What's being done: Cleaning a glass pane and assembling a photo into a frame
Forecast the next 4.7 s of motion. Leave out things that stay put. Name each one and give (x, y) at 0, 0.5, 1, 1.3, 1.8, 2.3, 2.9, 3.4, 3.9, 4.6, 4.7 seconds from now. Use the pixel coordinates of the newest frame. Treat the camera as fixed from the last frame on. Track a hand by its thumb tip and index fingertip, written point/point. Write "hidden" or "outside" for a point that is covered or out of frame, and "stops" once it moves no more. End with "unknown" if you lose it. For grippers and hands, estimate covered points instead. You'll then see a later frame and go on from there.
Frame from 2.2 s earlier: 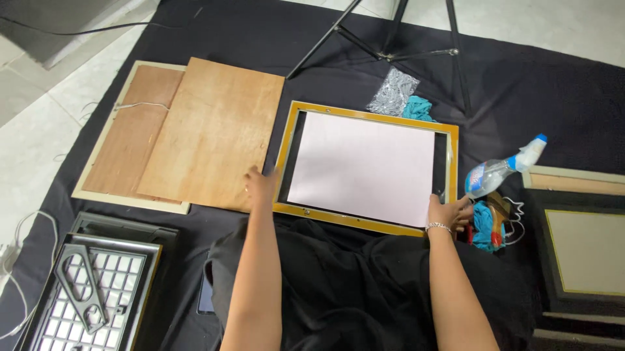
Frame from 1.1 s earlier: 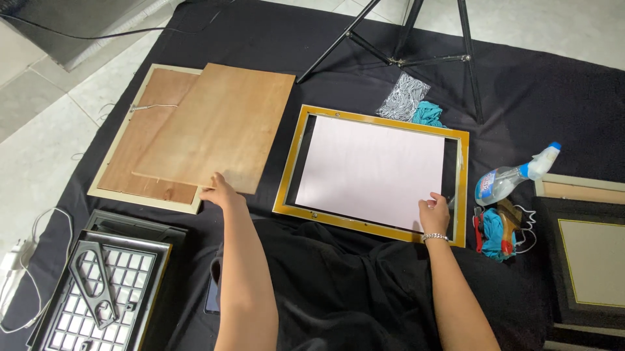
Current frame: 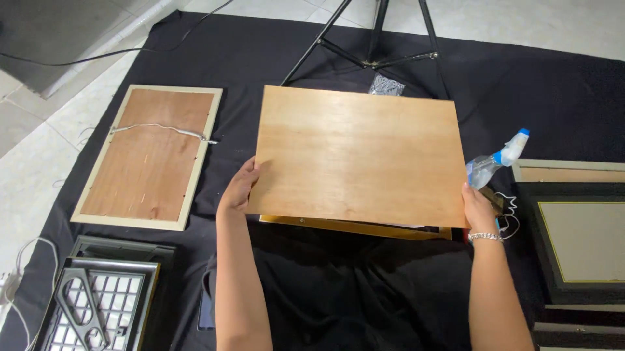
light plywood backing board: (358, 156) (358, 172) (358, 174) (358, 175) (356, 174) (355, 176) (352, 175) (354, 174) (356, 170) stops
left hand: (259, 163)/(260, 154) (275, 178)/(271, 173) (276, 180)/(272, 175) (277, 180)/(272, 175) (278, 182)/(271, 176) (278, 187)/(271, 179) (282, 193)/(271, 180) (286, 208)/(270, 180) (293, 217)/(269, 181) stops
right hand: (464, 182)/(460, 189) (447, 199)/(443, 207) (443, 205)/(442, 214) (442, 205)/(443, 214) (440, 205)/(442, 214) (434, 206)/(439, 203) (430, 210)/(436, 202) (428, 210)/(436, 202) (396, 215)/(440, 198) (401, 219)/(433, 193) (401, 218)/(433, 193)

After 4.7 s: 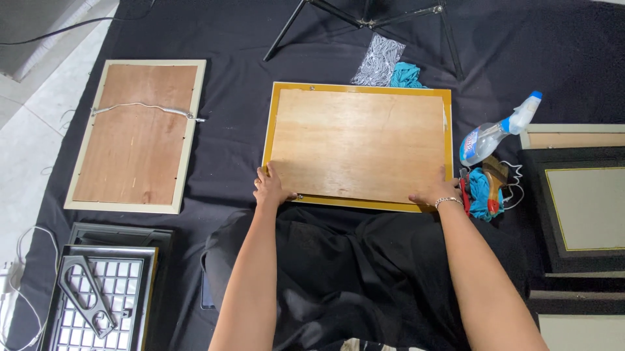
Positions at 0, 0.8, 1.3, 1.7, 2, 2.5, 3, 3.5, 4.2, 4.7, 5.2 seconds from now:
left hand: (296, 195)/(267, 163) (296, 197)/(266, 163) (297, 195)/(266, 166) (297, 196)/(266, 168) (295, 190)/(268, 169) (280, 170)/(276, 169) (274, 167)/(272, 165) stops
right hand: (409, 195)/(444, 165) (407, 197)/(445, 165) (408, 195)/(445, 165) (409, 197)/(445, 164) (409, 198)/(446, 165) (412, 199)/(451, 166) (378, 189)/(386, 183) (305, 205)/(302, 190) (301, 202)/(298, 197) (299, 204)/(299, 200) (341, 212)/(333, 199)

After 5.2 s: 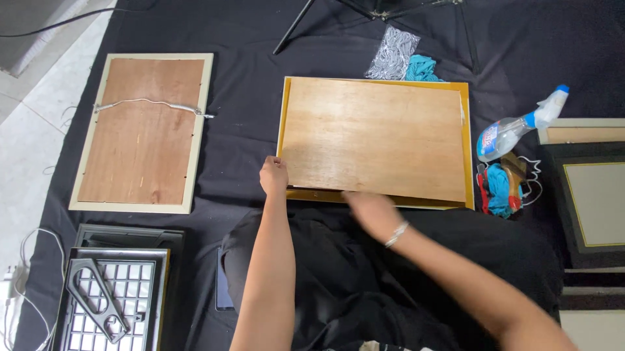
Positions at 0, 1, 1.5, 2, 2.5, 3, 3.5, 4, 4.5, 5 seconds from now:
left hand: (283, 164)/(280, 164) (292, 172)/(277, 161) (292, 174)/(279, 157) (300, 175)/(281, 158) (300, 182)/(294, 152) (334, 192)/(329, 162) (331, 197)/(330, 164) (322, 194)/(325, 169) (319, 173)/(327, 162) (318, 174)/(328, 159)
right hand: (356, 208)/(348, 195) (440, 171)/(453, 159) (440, 175)/(459, 157) (441, 181)/(458, 156) (440, 184)/(449, 158) (426, 169)/(429, 152) (341, 146)/(344, 125) (327, 131)/(330, 104) (293, 122)/(291, 104) (365, 123)/(378, 104)

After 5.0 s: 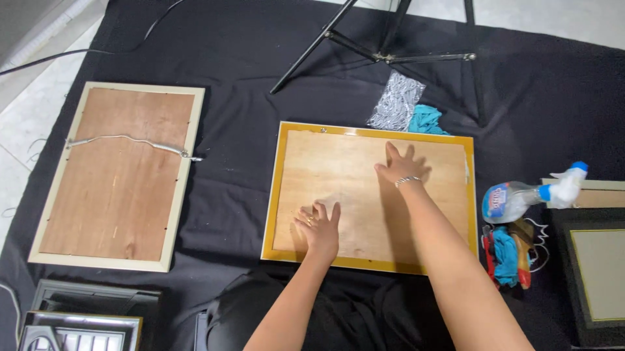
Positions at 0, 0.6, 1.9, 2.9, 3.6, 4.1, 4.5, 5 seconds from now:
left hand: (327, 223)/(338, 205) (328, 234)/(339, 204) (307, 233)/(305, 231) (392, 274)/(393, 264) (430, 346)/(404, 330) (394, 342)/(385, 327) (299, 219)/(276, 207) (280, 233)/(263, 226)
right hand: (378, 165)/(391, 145) (429, 173)/(448, 156) (379, 253)/(380, 234) (395, 246)/(396, 239) (442, 257)/(439, 245) (398, 243)/(394, 238) (445, 236)/(451, 227) (453, 238)/(469, 240)

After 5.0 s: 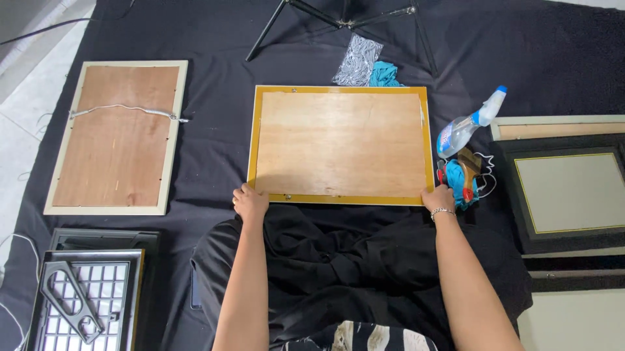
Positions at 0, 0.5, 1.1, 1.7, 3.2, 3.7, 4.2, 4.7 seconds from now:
paintbrush with red-tipped wooden handle: (469, 172) (469, 172) (488, 170) (495, 183) (285, 192) (459, 190) (452, 187) (440, 120)
left hand: (263, 194)/(247, 188) (322, 217)/(318, 226) (312, 232)/(305, 235) (313, 231)/(305, 232) (246, 183)/(248, 182) (254, 184)/(255, 182) (261, 181)/(260, 184) (264, 178)/(256, 180)
right hand: (425, 188)/(441, 190) (407, 185)/(412, 179) (466, 175)/(466, 175) (487, 206)/(491, 208) (299, 189)/(301, 184) (464, 185)/(468, 187) (451, 183)/(456, 185) (440, 122)/(446, 123)

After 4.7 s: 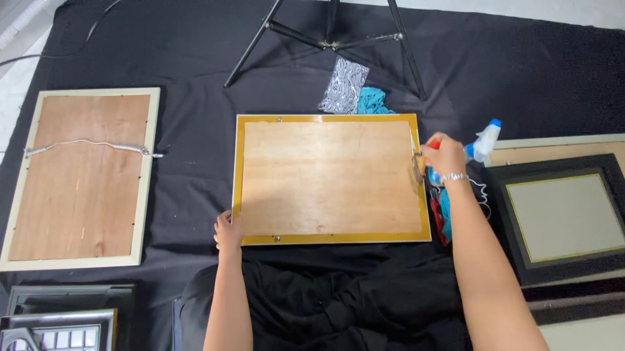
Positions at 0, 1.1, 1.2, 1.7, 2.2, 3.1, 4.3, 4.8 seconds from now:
paintbrush with red-tipped wooden handle: (422, 162) (304, 118) (276, 119) (257, 139) (255, 224) (447, 218) (433, 184) (288, 165)
left hand: (239, 212)/(231, 213) (246, 212)/(241, 213) (247, 212)/(243, 213) (230, 202)/(236, 209) (214, 204)/(233, 205) (214, 207)/(227, 208) (213, 209)/(229, 207) (220, 205)/(237, 206)
right hand: (420, 150)/(427, 151) (300, 107)/(304, 108) (272, 110)/(277, 111) (260, 135)/(263, 135) (260, 218)/(263, 217) (449, 210)/(458, 214) (433, 172)/(435, 176) (287, 169)/(287, 150)

